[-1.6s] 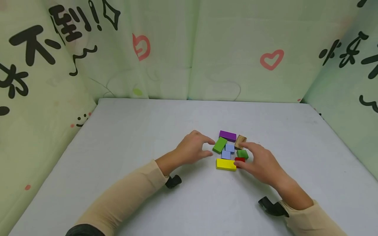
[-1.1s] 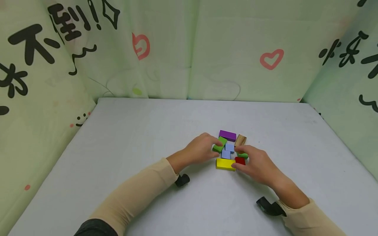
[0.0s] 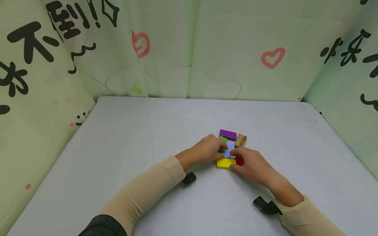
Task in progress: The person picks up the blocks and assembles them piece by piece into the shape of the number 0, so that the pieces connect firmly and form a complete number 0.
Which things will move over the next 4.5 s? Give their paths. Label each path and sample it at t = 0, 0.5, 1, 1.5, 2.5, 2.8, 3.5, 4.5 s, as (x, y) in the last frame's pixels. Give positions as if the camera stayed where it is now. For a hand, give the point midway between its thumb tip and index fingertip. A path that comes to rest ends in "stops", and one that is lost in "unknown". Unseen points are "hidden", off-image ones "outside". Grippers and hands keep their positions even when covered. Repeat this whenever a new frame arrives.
light blue square block: (227, 154) (226, 154) (226, 154) (225, 153) (220, 153) (219, 153) (218, 153) (212, 158)
left hand: (229, 153) (230, 152) (229, 152) (228, 152) (223, 152) (223, 152) (226, 152) (220, 157)

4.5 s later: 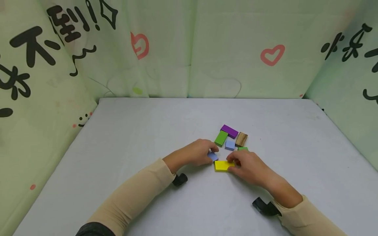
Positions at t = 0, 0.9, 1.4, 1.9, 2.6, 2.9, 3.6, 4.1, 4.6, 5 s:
right hand: (231, 164) (231, 165) (232, 165) (232, 165) (231, 165) (231, 164) (242, 158) (244, 157) (243, 156) (242, 154)

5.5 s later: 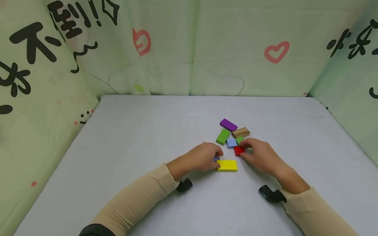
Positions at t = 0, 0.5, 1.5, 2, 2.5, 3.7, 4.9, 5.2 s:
right hand: (243, 149) (242, 148) (244, 154) (242, 155) (241, 156) (241, 156) (250, 137) (248, 134)

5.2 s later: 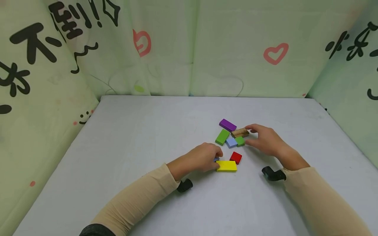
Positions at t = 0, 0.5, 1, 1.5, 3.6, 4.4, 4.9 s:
natural wood rectangular block: (240, 133) (240, 133) (238, 133) (234, 133) (239, 138) (239, 140) (236, 141)
small green square block: (240, 141) (240, 141) (238, 141) (233, 141) (227, 141) stops
long green rectangular block: (223, 137) (223, 137) (223, 137) (217, 137) (212, 135) stops
light blue square block: (232, 142) (232, 142) (231, 143) (225, 144) (219, 143) stops
right hand: (248, 134) (246, 134) (244, 134) (239, 135) (247, 140) (242, 138) (239, 139)

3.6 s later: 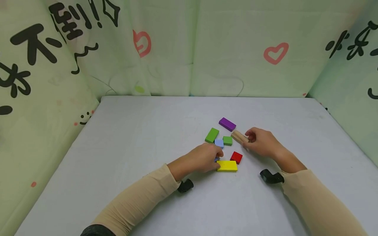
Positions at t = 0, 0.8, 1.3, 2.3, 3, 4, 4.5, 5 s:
natural wood rectangular block: (240, 138) (239, 140) (237, 141) (227, 139) (230, 139) (235, 142) stops
small green square block: (227, 141) (227, 141) (227, 141) (218, 140) stops
right hand: (247, 139) (243, 138) (240, 139) (230, 138) (233, 138) (238, 141) stops

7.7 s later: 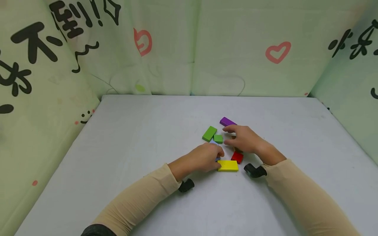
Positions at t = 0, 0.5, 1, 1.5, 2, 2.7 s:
small green square block: (218, 139) (218, 139) (219, 136) (226, 130) (230, 130) (237, 130)
right hand: (228, 135) (224, 136) (223, 134) (229, 128) (234, 128) (239, 128)

